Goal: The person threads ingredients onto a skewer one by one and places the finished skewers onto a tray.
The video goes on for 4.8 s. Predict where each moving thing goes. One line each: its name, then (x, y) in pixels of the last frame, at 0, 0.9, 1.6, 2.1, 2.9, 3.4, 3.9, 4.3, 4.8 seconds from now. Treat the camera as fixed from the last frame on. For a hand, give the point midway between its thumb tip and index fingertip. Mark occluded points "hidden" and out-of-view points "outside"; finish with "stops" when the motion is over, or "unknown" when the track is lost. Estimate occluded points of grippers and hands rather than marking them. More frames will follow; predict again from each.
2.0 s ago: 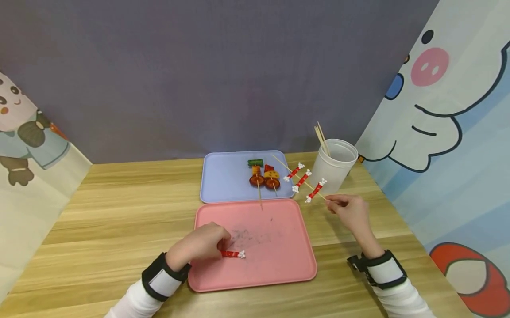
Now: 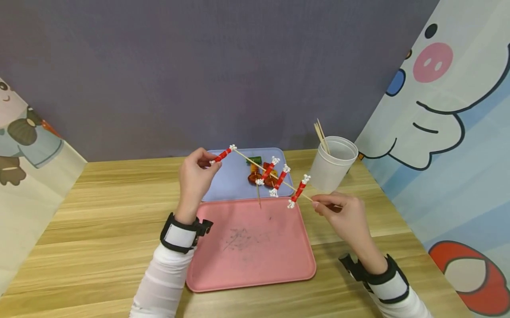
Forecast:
wooden skewer with red-and-white crab sticks: (279, 179) (273, 184) (274, 183) (273, 183) (270, 183) (262, 183) (247, 170) (237, 172) (235, 175)
red-and-white toy crab stick: (224, 155) (227, 153) (230, 153) (240, 157) (248, 162) (248, 159) (240, 148) (234, 151) (233, 157)
left hand: (219, 160) (223, 159) (229, 161) (237, 166) (245, 170) (242, 165) (199, 171) (182, 182) (172, 183)
right hand: (316, 203) (312, 207) (310, 208) (310, 209) (305, 211) (285, 218) (254, 202) (243, 199) (239, 198)

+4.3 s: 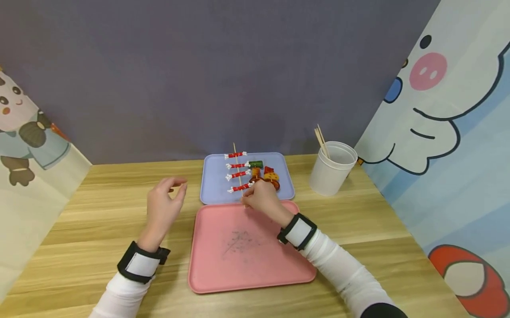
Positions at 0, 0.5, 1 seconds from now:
red-and-white toy crab stick: (236, 155) (235, 160) (237, 165)
left hand: (186, 184) (176, 184) (175, 184)

